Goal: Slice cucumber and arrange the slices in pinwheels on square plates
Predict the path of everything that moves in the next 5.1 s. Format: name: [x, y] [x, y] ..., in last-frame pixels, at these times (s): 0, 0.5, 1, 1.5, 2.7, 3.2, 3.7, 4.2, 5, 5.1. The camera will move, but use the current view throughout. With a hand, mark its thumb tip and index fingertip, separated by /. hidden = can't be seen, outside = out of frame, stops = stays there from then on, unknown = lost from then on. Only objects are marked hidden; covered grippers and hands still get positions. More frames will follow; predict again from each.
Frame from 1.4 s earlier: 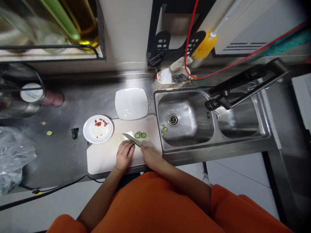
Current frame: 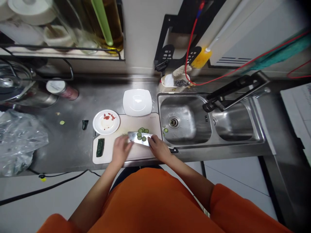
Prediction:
kitchen knife: [143, 139] [150, 141] [153, 146] [149, 147] [140, 144] [137, 143] [137, 143] [138, 144] [148, 146] [148, 146]
cucumber slice: hidden hidden [137, 129] [136, 130] [130, 133] stops
left hand: [130, 142]/[128, 137] [143, 132]/[142, 133] [136, 129]/[136, 124] [134, 130]/[135, 129] [129, 135]/[129, 132] stops
right hand: [152, 144]/[148, 138] [154, 146]/[150, 143] [162, 157]/[158, 151] [159, 155]/[154, 151] [149, 152]/[144, 146] [147, 152]/[142, 146] [146, 152]/[142, 146] [147, 154]/[143, 150] [160, 158]/[154, 153] [160, 158]/[154, 153]

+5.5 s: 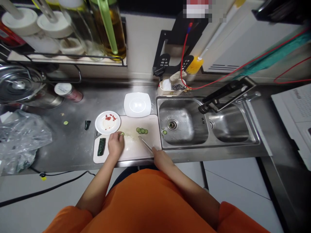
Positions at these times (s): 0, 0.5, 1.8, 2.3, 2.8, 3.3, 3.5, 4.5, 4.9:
kitchen knife: [147, 145] [149, 146] [141, 143] [141, 143] [144, 147] [146, 146] [145, 146] [146, 145] [143, 141]
cucumber slice: hidden [139, 130] [134, 135] [134, 135] [134, 135] [122, 134] hidden hidden [121, 134]
left hand: [123, 135]/[123, 132] [137, 130]/[140, 127] [132, 136]/[133, 134] [132, 136]/[133, 134] [132, 136]/[133, 136] [120, 135]/[119, 135] [124, 134]/[123, 132] [130, 133]/[132, 132] [131, 136]/[131, 134]
right hand: [159, 157]/[153, 153] [160, 157]/[154, 153] [150, 154]/[145, 146] [149, 154]/[145, 146] [153, 158]/[148, 152] [157, 160]/[150, 153] [157, 160]/[151, 152] [157, 158]/[151, 151] [153, 154]/[148, 146]

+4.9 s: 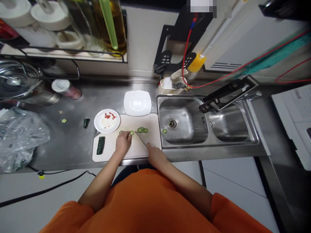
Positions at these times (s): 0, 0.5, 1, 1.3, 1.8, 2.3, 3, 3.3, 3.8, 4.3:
cucumber slice: [132, 133] [132, 132] [132, 133] [132, 132] [123, 132] [122, 132] stops
cucumber slice: hidden hidden hidden hidden hidden hidden [137, 130] [136, 127] [132, 133] [132, 133]
left hand: [131, 135]/[131, 133] [131, 134]/[131, 132] [131, 134]/[131, 132] [131, 135]/[131, 132] [122, 133]/[122, 132] [133, 132]/[133, 128] [135, 130]/[136, 131] [134, 128]/[135, 128] [131, 134]/[132, 132] [131, 136]/[131, 133]
right hand: [153, 153]/[147, 145] [148, 151]/[144, 146] [147, 150]/[143, 146] [149, 152]/[144, 147] [155, 157]/[149, 150] [155, 156]/[149, 150] [155, 156]/[150, 150] [155, 155]/[150, 150] [155, 155]/[150, 149] [150, 152]/[145, 146]

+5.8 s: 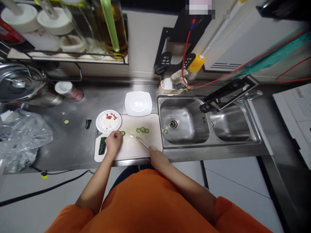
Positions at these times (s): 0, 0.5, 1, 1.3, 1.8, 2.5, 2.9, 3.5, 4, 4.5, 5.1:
cucumber slice: [138, 130] [138, 130] [138, 132] [134, 134] [134, 134] [134, 133] [134, 133] [130, 133] [122, 133] [122, 134] hidden
cucumber slice: hidden hidden hidden hidden hidden hidden hidden hidden hidden [141, 129] [134, 132]
left hand: [121, 134]/[120, 134] [136, 132]/[136, 127] [137, 131]/[138, 132] [133, 132]/[135, 132] [133, 136]/[133, 133] [133, 135]/[133, 133] [133, 135]/[133, 133] [129, 133]/[127, 135] [122, 133]/[121, 133] [142, 130]/[141, 128] [132, 131]/[134, 131]
right hand: [155, 156]/[149, 150] [154, 156]/[149, 150] [155, 156]/[150, 150] [157, 155]/[152, 150] [155, 154]/[150, 147] [150, 152]/[146, 147] [149, 152]/[145, 147] [155, 157]/[150, 151] stops

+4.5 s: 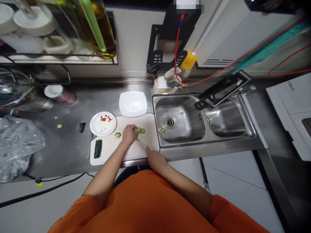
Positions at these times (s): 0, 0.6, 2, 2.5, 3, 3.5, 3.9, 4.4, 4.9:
kitchen knife: [143, 145] [142, 144] [138, 140] [138, 140] [141, 142] stops
cucumber slice: [138, 129] [130, 133] [130, 133] [130, 133] [125, 133] [119, 135] [118, 135] hidden hidden
cucumber slice: hidden hidden hidden hidden hidden hidden [140, 130] [135, 132] [130, 133]
left hand: [138, 130]/[137, 129] [128, 132]/[130, 132] [129, 135]/[129, 133] [129, 135]/[129, 133] [123, 134]/[123, 135] [118, 135]/[118, 133] [142, 131]/[141, 129] [135, 131]/[135, 132] [129, 134]/[129, 132]
right hand: [152, 156]/[147, 151] [153, 156]/[148, 149] [146, 151]/[142, 146] [147, 152]/[143, 147] [152, 154]/[147, 149] stops

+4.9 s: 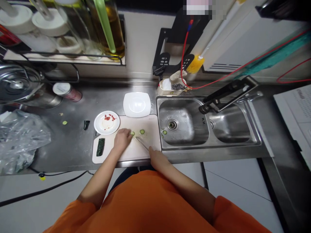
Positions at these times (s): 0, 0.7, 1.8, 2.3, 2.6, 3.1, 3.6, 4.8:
cucumber slice: [133, 133] [133, 133] [133, 134] [124, 134] [121, 134] stops
cucumber slice: [142, 131] [142, 131] [142, 131] [142, 131] [142, 131] [143, 132] [140, 131] [134, 133]
left hand: [131, 134]/[132, 132] [131, 136]/[132, 133] [131, 135]/[132, 133] [124, 134]/[122, 135] [119, 135]/[118, 134] [141, 131]/[141, 130] [139, 130]/[138, 131] [133, 134]/[133, 133]
right hand: [155, 157]/[150, 150] [150, 152]/[145, 147] [152, 157]/[148, 151] [154, 156]/[149, 150] [154, 156]/[149, 150] [153, 156]/[148, 151] [154, 156]/[149, 150] [150, 150]/[146, 145]

